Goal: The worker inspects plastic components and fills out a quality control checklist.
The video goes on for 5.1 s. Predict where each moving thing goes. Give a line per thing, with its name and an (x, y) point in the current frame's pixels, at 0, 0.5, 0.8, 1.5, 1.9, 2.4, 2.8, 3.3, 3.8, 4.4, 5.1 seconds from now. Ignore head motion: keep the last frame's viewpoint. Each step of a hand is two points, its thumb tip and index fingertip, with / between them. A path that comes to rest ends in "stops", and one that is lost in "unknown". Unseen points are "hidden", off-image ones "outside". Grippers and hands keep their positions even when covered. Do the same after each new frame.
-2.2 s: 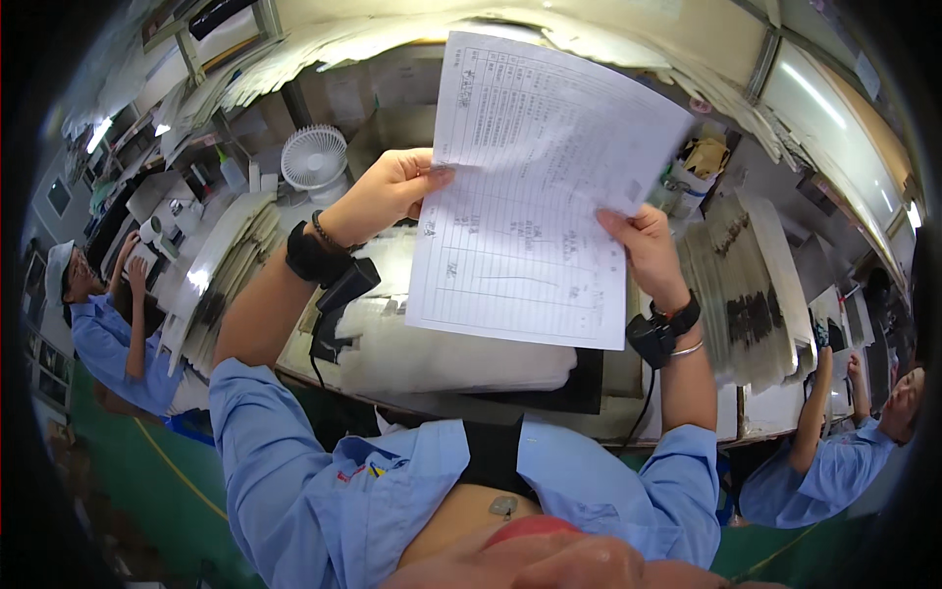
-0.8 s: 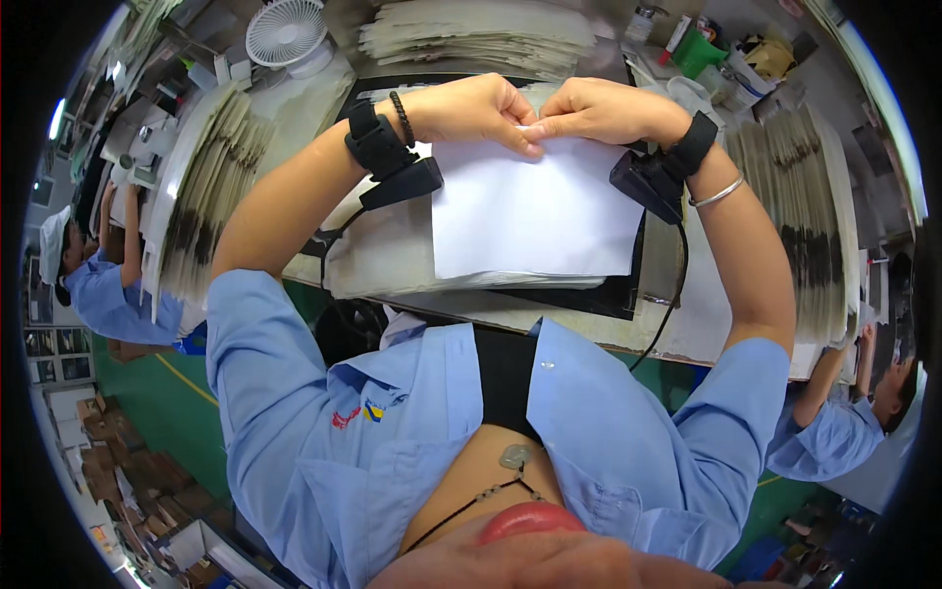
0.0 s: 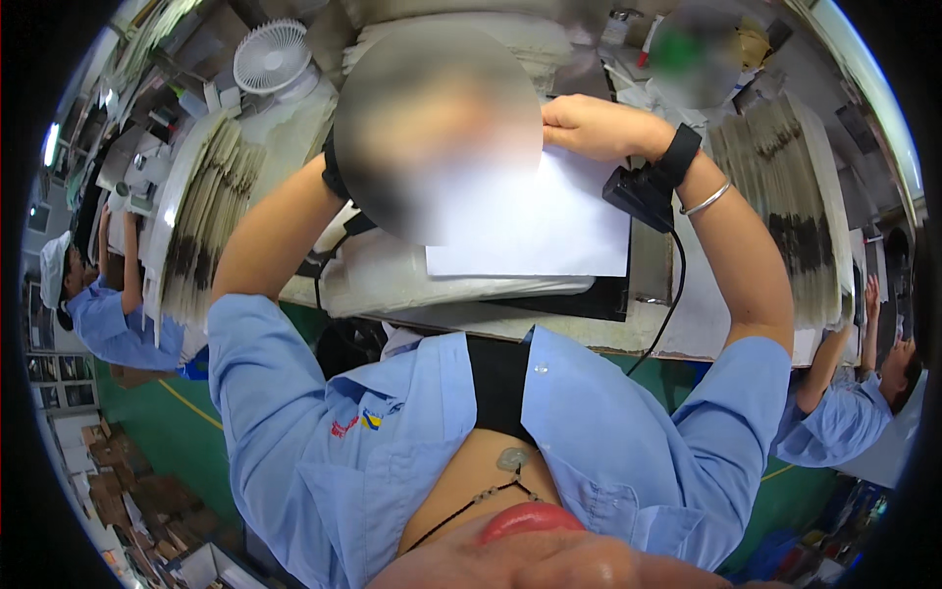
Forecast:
filled-in paper form: (530, 209) (558, 215) (528, 171) (378, 184) (304, 201) (295, 204) (220, 245) (596, 251) (621, 247) (526, 244) (459, 211)
sheaf of OQC checklist forms: hidden hidden hidden hidden hidden hidden (504, 73) (370, 223) (445, 236) (424, 201) (424, 201)
left hand: (509, 144)/(499, 148) (479, 150)/(480, 155) (427, 139)/(442, 138) (286, 229)/(296, 215) (247, 270)/(252, 253) (235, 297)/(238, 283) (182, 300)/(176, 279) (421, 288)/(430, 241) (479, 341)/(521, 285) (427, 300)/(398, 204) (385, 197)/(378, 182)
right hand: (527, 144)/(543, 147) (637, 152)/(642, 161) unknown

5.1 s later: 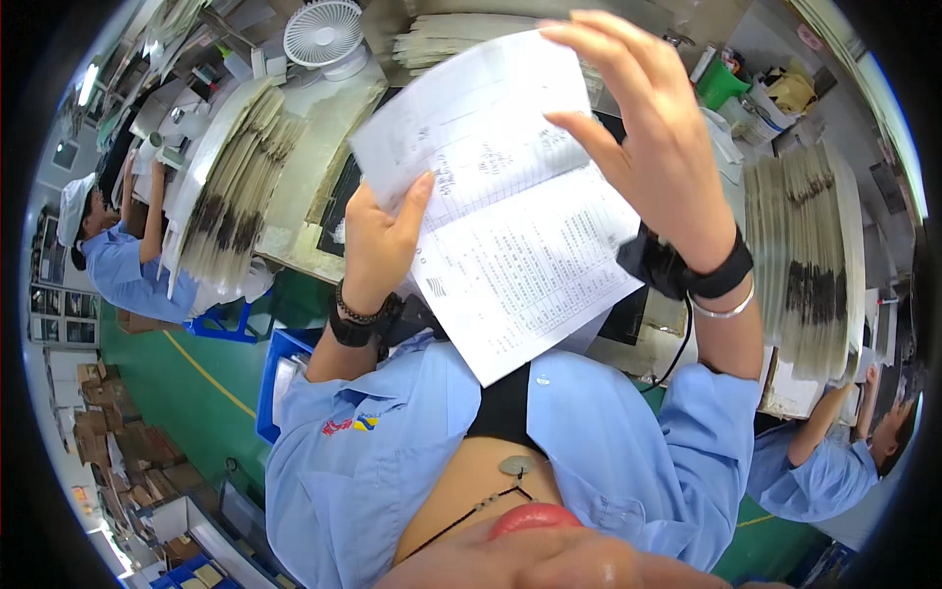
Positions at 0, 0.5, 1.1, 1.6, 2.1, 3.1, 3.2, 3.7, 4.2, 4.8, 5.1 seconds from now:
filled-in paper form: (500, 206) (469, 214) (573, 269) (742, 180) (696, 249) (526, 225) hidden hidden hidden hidden hidden
sheaf of OQC checklist forms: (466, 190) (466, 190) (466, 190) (466, 190) (500, 228) (442, 226) (518, 211) (520, 237) (516, 237) (510, 251) (510, 251)
left hand: (428, 180)/(422, 164) (403, 193)/(399, 149) (459, 345)/(491, 268) (514, 330)/(542, 271) (515, 304)/(550, 285) (356, 243)/(339, 214) (436, 296)/(454, 235) (474, 300)/(486, 234) (414, 344)/(456, 310) (488, 287)/(528, 243) (491, 285)/(526, 245)
right hand: (569, 109)/(563, 36) (573, 169)/(630, 52) (641, 341)/(596, 273) (751, 238)/(754, 216) (735, 277)/(730, 261) (534, 174)/(521, 160) (542, 177)/(528, 154) (680, 221)/(648, 220) (704, 111)/(704, 108) (744, 85)/(749, 78) (763, 57)/(774, 54)

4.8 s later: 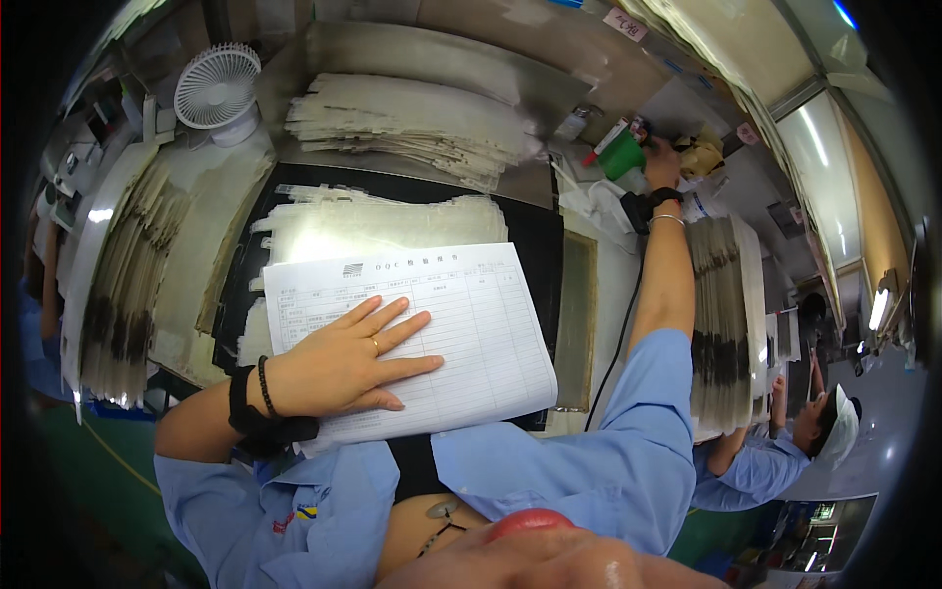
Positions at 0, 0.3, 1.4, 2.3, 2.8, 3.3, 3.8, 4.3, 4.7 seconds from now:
sheaf of OQC checklist forms: (415, 339) (415, 339) (415, 339) (415, 339) (415, 339) (415, 319) (568, 414) (563, 419) (546, 426)
black pen: hidden hidden (479, 287) (514, 299) (524, 290) (598, 327) (672, 439) (684, 458) (646, 411)
left hand: (402, 409)/(436, 361) (405, 407)/(433, 362) (409, 410)/(445, 359) (410, 411)/(448, 360) (408, 409)/(448, 358) (377, 426)/(418, 376) (442, 538)/(472, 522) (517, 483)/(545, 461) (452, 473)/(508, 456)
right hand: (643, 145)/(649, 137) (671, 123)/(682, 118) (500, 225)/(457, 263) (442, 274)/(463, 298) (473, 252)/(468, 266) (533, 277)/(557, 281) (650, 406)/(661, 418) (661, 421)/(683, 418) (637, 377)/(619, 385)

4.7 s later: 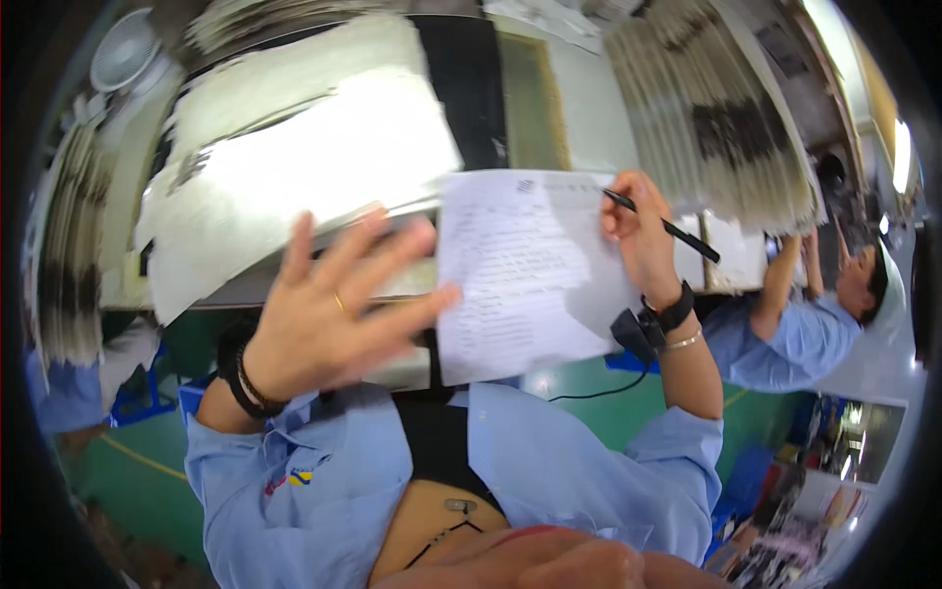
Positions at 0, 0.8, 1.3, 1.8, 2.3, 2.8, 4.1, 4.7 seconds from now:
sheaf of OQC checklist forms: (533, 272) (489, 268) (489, 266) (480, 270) stops
black pen: (662, 225) (604, 206) (632, 209) (615, 231) (619, 232) (617, 233) (623, 231) (633, 224)
stack of translucent white plastic sheets: (302, 184) (274, 168) (292, 162) stops
left hand: (392, 343)/(447, 292) (310, 222)/(324, 148) (419, 375)/(466, 332) (411, 318)/(438, 295) stops
right hand: (637, 176)/(615, 193) (560, 164)/(549, 182) (591, 174)/(575, 206) (548, 209)/(565, 231) (553, 208)/(573, 230) (552, 208)/(572, 231) (560, 203)/(579, 227) (572, 198)/(590, 224)

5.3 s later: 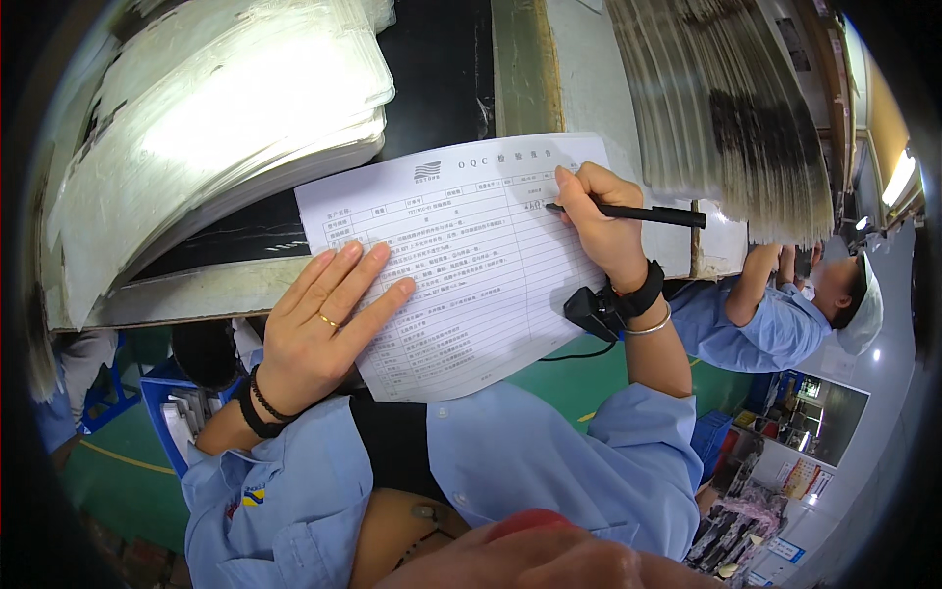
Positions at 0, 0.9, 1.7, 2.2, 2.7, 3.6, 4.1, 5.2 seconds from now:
black pen: (627, 212) (632, 209) (632, 210) (648, 213) (617, 235) (620, 235) (623, 234) (630, 230)
right hand: (557, 179)/(577, 207) (567, 172)/(587, 203) (565, 178)/(586, 205) (588, 171)/(593, 203) (547, 193)/(556, 217) (547, 195)/(562, 218) (555, 192)/(569, 217) (568, 188)/(581, 215)

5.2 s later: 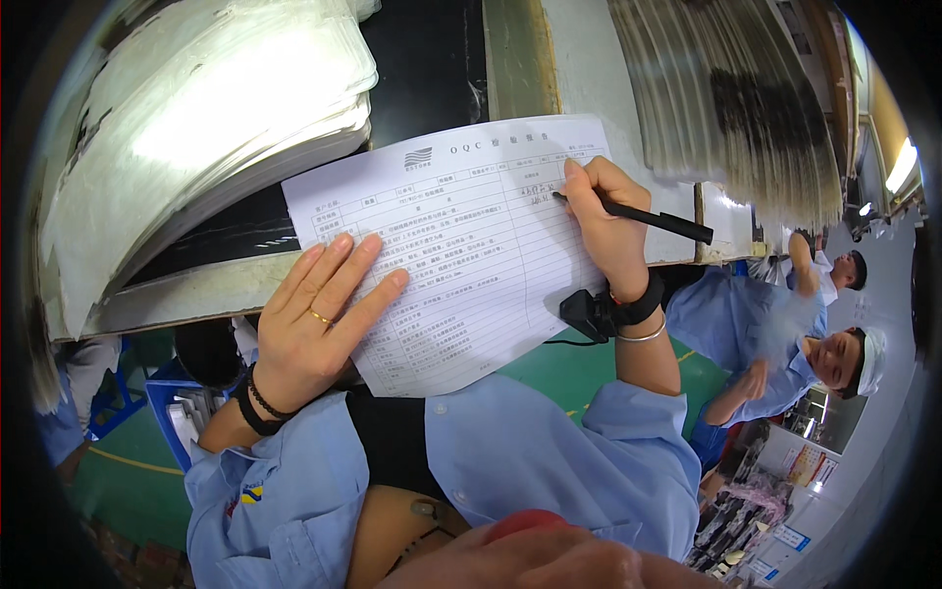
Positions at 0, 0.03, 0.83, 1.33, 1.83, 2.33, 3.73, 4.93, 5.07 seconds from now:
black pen: (633, 214) (633, 213) (638, 216) (640, 213) (659, 203) (634, 249) stops
right hand: (567, 171)/(581, 199) (568, 170)/(582, 199) (567, 174)/(584, 201) (574, 171)/(590, 201) (608, 156)/(596, 180) (561, 208)/(566, 233) (554, 208)/(580, 236) (562, 206)/(585, 235) (563, 210)/(585, 239)

